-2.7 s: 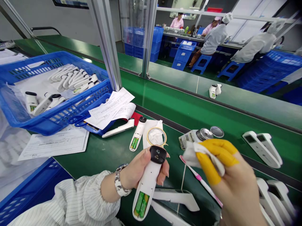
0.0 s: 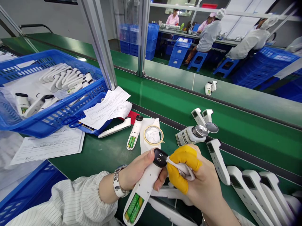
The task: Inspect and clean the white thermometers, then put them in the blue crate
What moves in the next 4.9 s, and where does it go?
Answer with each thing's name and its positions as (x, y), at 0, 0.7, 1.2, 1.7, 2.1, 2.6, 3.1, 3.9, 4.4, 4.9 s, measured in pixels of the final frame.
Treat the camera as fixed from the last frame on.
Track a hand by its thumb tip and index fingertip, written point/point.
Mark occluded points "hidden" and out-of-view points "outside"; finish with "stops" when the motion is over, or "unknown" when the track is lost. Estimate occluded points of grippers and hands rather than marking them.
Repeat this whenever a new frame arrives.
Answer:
white thermometer with open battery compartment: (144, 186) (148, 181) (153, 174) (156, 172) (148, 179) (144, 182) (144, 185) (149, 177) stops
white cleaning cloth: (181, 169) (235, 153) (254, 148) outside (280, 162) (198, 141) (193, 146) (185, 154) (161, 155) (171, 153)
pair of white thermometers: (202, 117) (193, 113) (255, 132) outside hidden hidden hidden hidden hidden hidden
left hand: (152, 147)/(165, 178) (157, 154)/(161, 164) (157, 155)/(162, 158) (161, 149)/(167, 157) (158, 146)/(169, 163) (154, 145)/(170, 166) (155, 148)/(165, 157) (150, 143)/(161, 151) (150, 141)/(160, 149) (149, 141)/(160, 154)
right hand: (168, 163)/(170, 166) (197, 117)/(200, 117) (253, 137)/(257, 135) outside (294, 166)/(284, 144) (206, 139)/(198, 127) (206, 152)/(210, 136) (183, 157)/(184, 143) (167, 156)/(163, 150) (175, 152)/(172, 148)

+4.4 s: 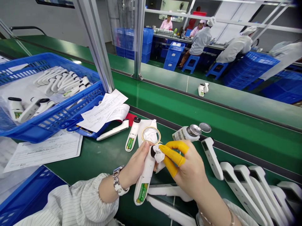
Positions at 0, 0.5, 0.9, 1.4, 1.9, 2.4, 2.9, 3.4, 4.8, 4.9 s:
white thermometer with open battery compartment: (145, 175) (148, 176) (148, 178) (155, 176) (153, 176) (156, 171) (150, 180) (148, 167) (135, 181) (133, 182)
white cleaning cloth: (159, 154) (166, 151) (158, 157) (159, 160) (157, 163) (160, 163) (160, 169) (152, 181) (164, 154) (174, 158)
left hand: (147, 141)/(157, 149) (147, 141)/(157, 153) (151, 147)/(156, 158) (147, 151)/(155, 155) (147, 150)/(155, 154) (144, 158)/(151, 154) (150, 156)/(158, 161) (138, 181)/(139, 153) (148, 143)/(159, 167) (149, 144)/(158, 164)
right hand: (164, 155)/(160, 149) (171, 150)/(168, 147) (161, 157)/(154, 150) (163, 158)/(157, 155) (164, 162)/(157, 156) (165, 159)/(157, 153) (166, 170)/(157, 166) (157, 174)/(156, 180) (172, 160)/(166, 156) (182, 154)/(176, 150)

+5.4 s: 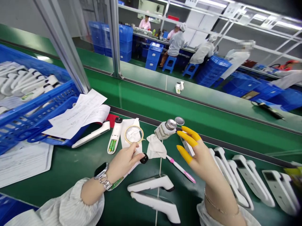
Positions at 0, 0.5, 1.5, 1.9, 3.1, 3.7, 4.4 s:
white thermometer with open battery compartment: (127, 171) (156, 176) stops
white thermometer with display: (188, 148) (188, 148) (190, 146) (194, 149) (170, 138) (171, 138) (177, 142)
white thermometer with display: (219, 171) (206, 162) (201, 147) (230, 154) (203, 146) (203, 149) (211, 148)
left hand: (144, 152)/(141, 149) (136, 143)/(137, 140) (166, 130)/(163, 125) (182, 127)/(178, 118) (167, 121)/(172, 113) (173, 127)/(172, 117) (181, 132)/(178, 115)
right hand: (178, 146)/(176, 133) (206, 162)/(207, 155) (192, 149)/(195, 140) (203, 152)/(195, 136) (201, 139)/(183, 128) (204, 136)/(191, 131) (197, 139)/(191, 126)

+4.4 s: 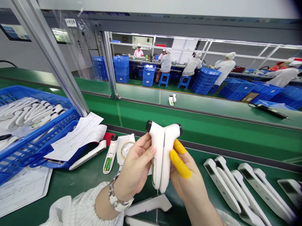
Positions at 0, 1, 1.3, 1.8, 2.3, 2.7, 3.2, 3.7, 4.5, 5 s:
white cleaning cloth: (155, 168) (155, 168) (151, 166) (172, 159) (190, 153) (170, 154) (189, 142) (177, 168) hidden hidden
white thermometer with display: (156, 154) (172, 148) (148, 128) (156, 133) (169, 149) (167, 146) (169, 149) (160, 141) (171, 156) (179, 149)
white thermometer with display: (168, 156) (187, 141) (159, 128) (168, 133) (178, 159) (186, 142) (181, 152) (175, 144) (186, 154) (195, 147)
left hand: (157, 144)/(156, 129) (174, 172)/(163, 135) (155, 149)/(148, 124) (160, 160)/(155, 130) (175, 182)/(172, 146) (170, 177)/(169, 143) (172, 178)/(169, 144) (171, 177)/(170, 149) (168, 156)/(181, 155) (172, 176)/(176, 156)
right hand: (170, 150)/(167, 138) (176, 145)/(176, 135) (156, 161)/(151, 156) (177, 158)/(174, 151) (191, 152)/(198, 145) (180, 154)/(174, 149) (190, 150)/(186, 144) (184, 150)/(180, 135) (183, 146)/(173, 139) (194, 140)/(183, 131)

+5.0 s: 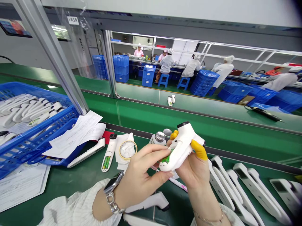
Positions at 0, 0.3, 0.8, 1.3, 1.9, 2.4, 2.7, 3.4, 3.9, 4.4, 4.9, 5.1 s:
white thermometer with display: (177, 148) (176, 147) (178, 150) (182, 152) (181, 152) (183, 153) (185, 153) (161, 150) (155, 155) (157, 154) (149, 156) (149, 153)
white thermometer with display: (193, 146) (192, 150) (200, 157) (207, 162) (208, 166) (210, 170) (211, 171) (176, 158) (180, 166) (181, 165) (179, 165) (178, 165)
left hand: (170, 173)/(174, 154) (164, 164)/(168, 150) (166, 168)/(171, 151) (164, 170)/(173, 155) (169, 172)/(169, 155) (168, 172)/(170, 153) (167, 170)/(170, 152) (166, 154)/(166, 139) (164, 154)/(159, 129) (166, 159)/(161, 132) (153, 141)/(160, 144) (143, 134)/(161, 141)
right hand: (192, 139)/(181, 130) (190, 144)/(184, 133) (193, 152)/(191, 136) (196, 159)/(192, 138) (193, 161)/(187, 145) (188, 162)/(185, 153) (192, 160)/(188, 147) (179, 149)/(175, 141) (187, 144)/(171, 145) (191, 145)/(173, 138) (189, 142)/(170, 135) (185, 144)/(170, 137)

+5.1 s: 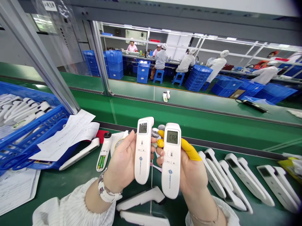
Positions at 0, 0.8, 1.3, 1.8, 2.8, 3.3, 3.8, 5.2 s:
white cleaning cloth: hidden hidden hidden hidden (166, 162) (163, 157) (162, 157) (150, 170)
white thermometer with display: (143, 150) (146, 155) (146, 146) (155, 157) (136, 141) (138, 145) (136, 145) (132, 144)
white thermometer with display: (171, 160) (173, 159) (168, 160) (177, 157) (154, 131) (159, 132) (160, 132) (160, 142)
left hand: (136, 131)/(155, 137) (157, 150)/(154, 140) (161, 154)/(155, 141) (176, 171)/(167, 148) (155, 151)/(144, 128) (160, 161)/(150, 137) (158, 162)/(150, 136) (124, 122)/(140, 123)
right hand: (178, 139)/(163, 132) (183, 136)/(165, 130) (182, 141)/(165, 142) (191, 139)/(171, 138) (174, 163)/(173, 154) (167, 160)/(158, 151) (168, 162)/(159, 153) (168, 135)/(158, 131)

